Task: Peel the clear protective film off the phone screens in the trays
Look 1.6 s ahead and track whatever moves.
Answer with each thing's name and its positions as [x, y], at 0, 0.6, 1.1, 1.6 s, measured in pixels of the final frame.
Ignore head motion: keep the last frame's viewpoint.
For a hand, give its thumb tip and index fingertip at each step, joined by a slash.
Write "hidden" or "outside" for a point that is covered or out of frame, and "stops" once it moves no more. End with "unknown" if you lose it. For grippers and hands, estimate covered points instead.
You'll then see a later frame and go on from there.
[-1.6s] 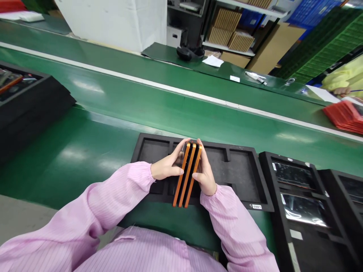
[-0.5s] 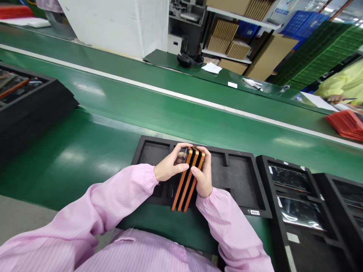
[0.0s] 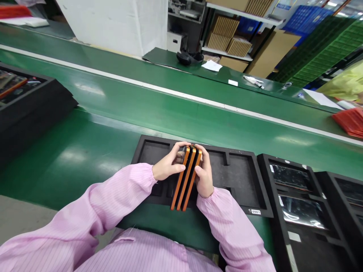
stack of orange-edged phones: [186, 178] [186, 178] [190, 179] [190, 187]
left hand: [187, 168]/[190, 146] [188, 171]/[191, 146] [193, 198]/[196, 145] [190, 204]/[194, 159]
right hand: [195, 165]/[196, 146] [192, 169]/[196, 146] [192, 178]/[204, 151] [171, 207]/[196, 159]

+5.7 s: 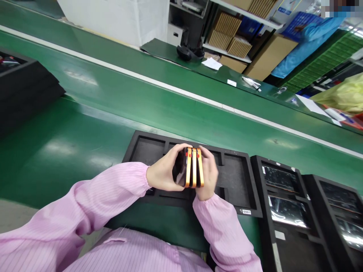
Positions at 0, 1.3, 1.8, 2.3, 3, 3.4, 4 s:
stack of orange-edged phones: [192, 167] [188, 188] [197, 175] [180, 172] [183, 173] stops
left hand: [190, 186]/[193, 147] [189, 205]/[195, 213] [179, 163]/[194, 149] [186, 147]/[185, 137] [186, 147]/[190, 143] stops
right hand: [207, 159]/[200, 146] [189, 158]/[178, 155] [203, 153]/[198, 145] [180, 152]/[185, 142] [194, 148]/[187, 141] [193, 149]/[188, 141] [192, 151]/[188, 142]

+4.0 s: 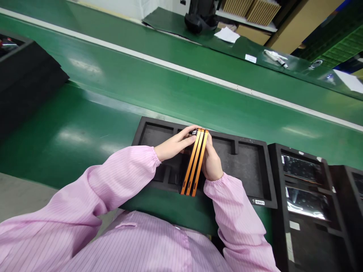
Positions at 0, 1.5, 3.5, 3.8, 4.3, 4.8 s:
stack of orange-edged phones: [194, 162] [195, 166] [193, 171] [186, 167] [180, 175] [220, 155]
left hand: [198, 136]/[203, 129] [199, 143]/[206, 131] [201, 164]/[205, 139] [200, 153]/[190, 117] [194, 132]/[197, 149] [195, 138]/[201, 156]
right hand: [204, 138]/[200, 128] [207, 142]/[204, 130] [193, 174]/[207, 134] [191, 168]/[204, 131] [179, 173]/[171, 164] [199, 163]/[207, 145]

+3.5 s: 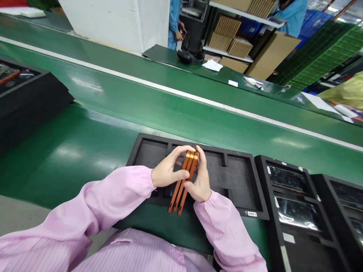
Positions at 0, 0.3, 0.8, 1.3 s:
stack of orange-edged phones: [183, 182] [178, 179] [172, 187] [208, 167]
left hand: [190, 176]/[193, 153] [190, 166]/[181, 133] [184, 147]/[187, 162] [186, 152]/[193, 168]
right hand: [183, 185]/[195, 149] [182, 180]/[193, 146] [172, 186]/[164, 177] [189, 175]/[197, 158]

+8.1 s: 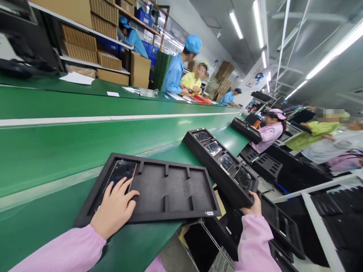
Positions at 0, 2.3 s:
right hand: [248, 187]/[246, 189] outside

